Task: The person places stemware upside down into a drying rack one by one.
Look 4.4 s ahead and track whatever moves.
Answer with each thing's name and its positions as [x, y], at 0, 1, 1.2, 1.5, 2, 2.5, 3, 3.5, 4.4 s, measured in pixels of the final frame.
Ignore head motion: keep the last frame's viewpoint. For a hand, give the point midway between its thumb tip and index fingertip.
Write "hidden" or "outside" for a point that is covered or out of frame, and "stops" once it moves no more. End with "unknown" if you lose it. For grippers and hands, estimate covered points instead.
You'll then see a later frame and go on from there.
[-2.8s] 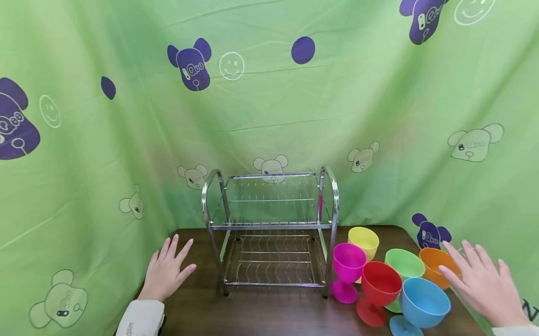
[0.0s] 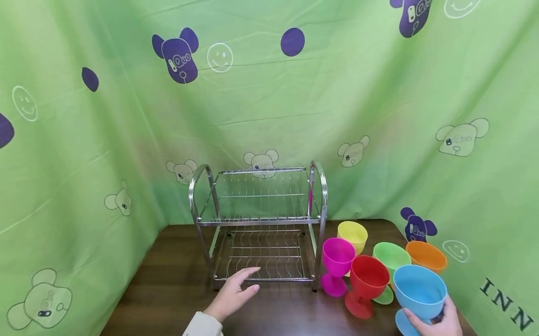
blue plastic goblet: [418, 301] [364, 291] [353, 289] [340, 286] [324, 286] [320, 288] [316, 272] [308, 261] [316, 259]
left hand: [275, 275] [310, 267] [314, 267] [317, 268] [320, 278] [315, 284] [305, 276] [293, 272] [303, 273]
right hand: [433, 296] [380, 292] [367, 290] [351, 286] [331, 284] [324, 285] [328, 280] [336, 276] [337, 262]

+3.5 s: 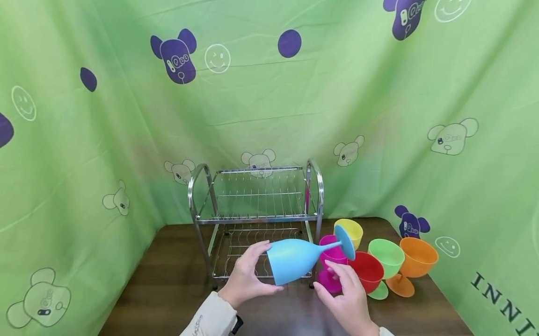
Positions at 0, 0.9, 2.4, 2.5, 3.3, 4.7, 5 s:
blue plastic goblet: [305, 257] [312, 255] [312, 256] [311, 257] [300, 261] [283, 249] [284, 249]
left hand: [291, 268] [300, 269] [283, 264] [271, 258] [212, 236] stops
right hand: [332, 271] [333, 258] [325, 258] [324, 259] [314, 263] [298, 251] [298, 251]

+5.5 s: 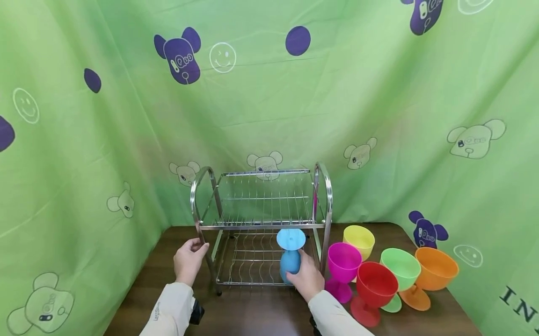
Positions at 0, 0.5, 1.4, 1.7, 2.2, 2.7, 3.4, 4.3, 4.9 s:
left hand: [218, 242] [219, 243] [220, 244] [219, 244] [218, 250] [227, 260] [279, 260] [326, 280] [328, 282]
right hand: [307, 260] [308, 261] [310, 259] [311, 260] [311, 270] [335, 283] [402, 284] [396, 290] [388, 289]

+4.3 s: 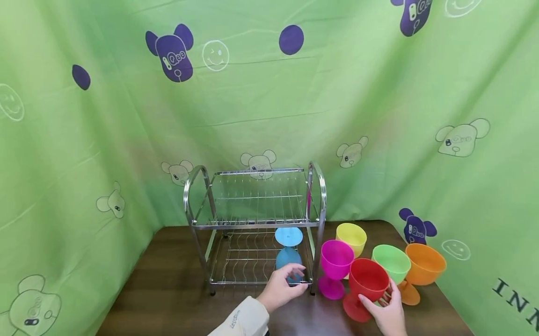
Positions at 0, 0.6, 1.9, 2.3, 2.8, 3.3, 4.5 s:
red plastic goblet: [365, 288] [365, 287] [340, 284] [328, 286] [320, 288] [316, 281] [310, 266]
left hand: [320, 278] [322, 279] [339, 275] [338, 277] [328, 285] [314, 281] [298, 283]
right hand: [388, 285] [380, 285] [359, 284] [344, 287] [332, 288] [327, 283] [334, 274]

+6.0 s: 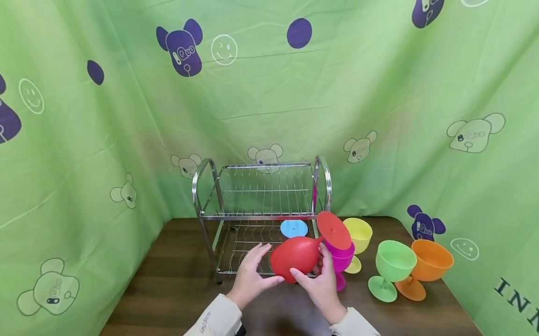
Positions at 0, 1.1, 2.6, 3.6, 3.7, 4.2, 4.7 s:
red plastic goblet: [305, 252] [289, 256] [272, 252] [266, 249] stops
left hand: [291, 261] [224, 242] [221, 234] [223, 238] [223, 238] stops
right hand: [320, 252] [300, 258] [284, 253] [280, 252] [280, 252] [281, 252] [279, 256]

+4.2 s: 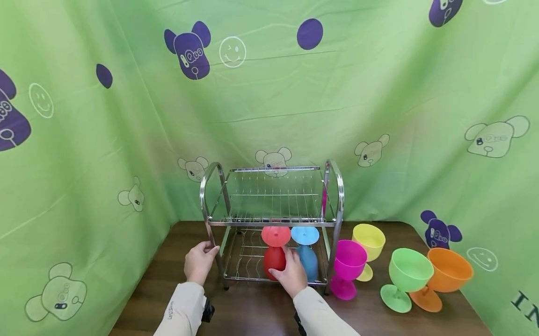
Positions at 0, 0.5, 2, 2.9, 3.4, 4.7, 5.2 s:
left hand: [230, 246] [232, 247] [230, 249] [265, 268] [296, 270] [352, 274] [353, 274]
right hand: [289, 258] [287, 262] [293, 273] [344, 292] [388, 294] [427, 281] [419, 277]

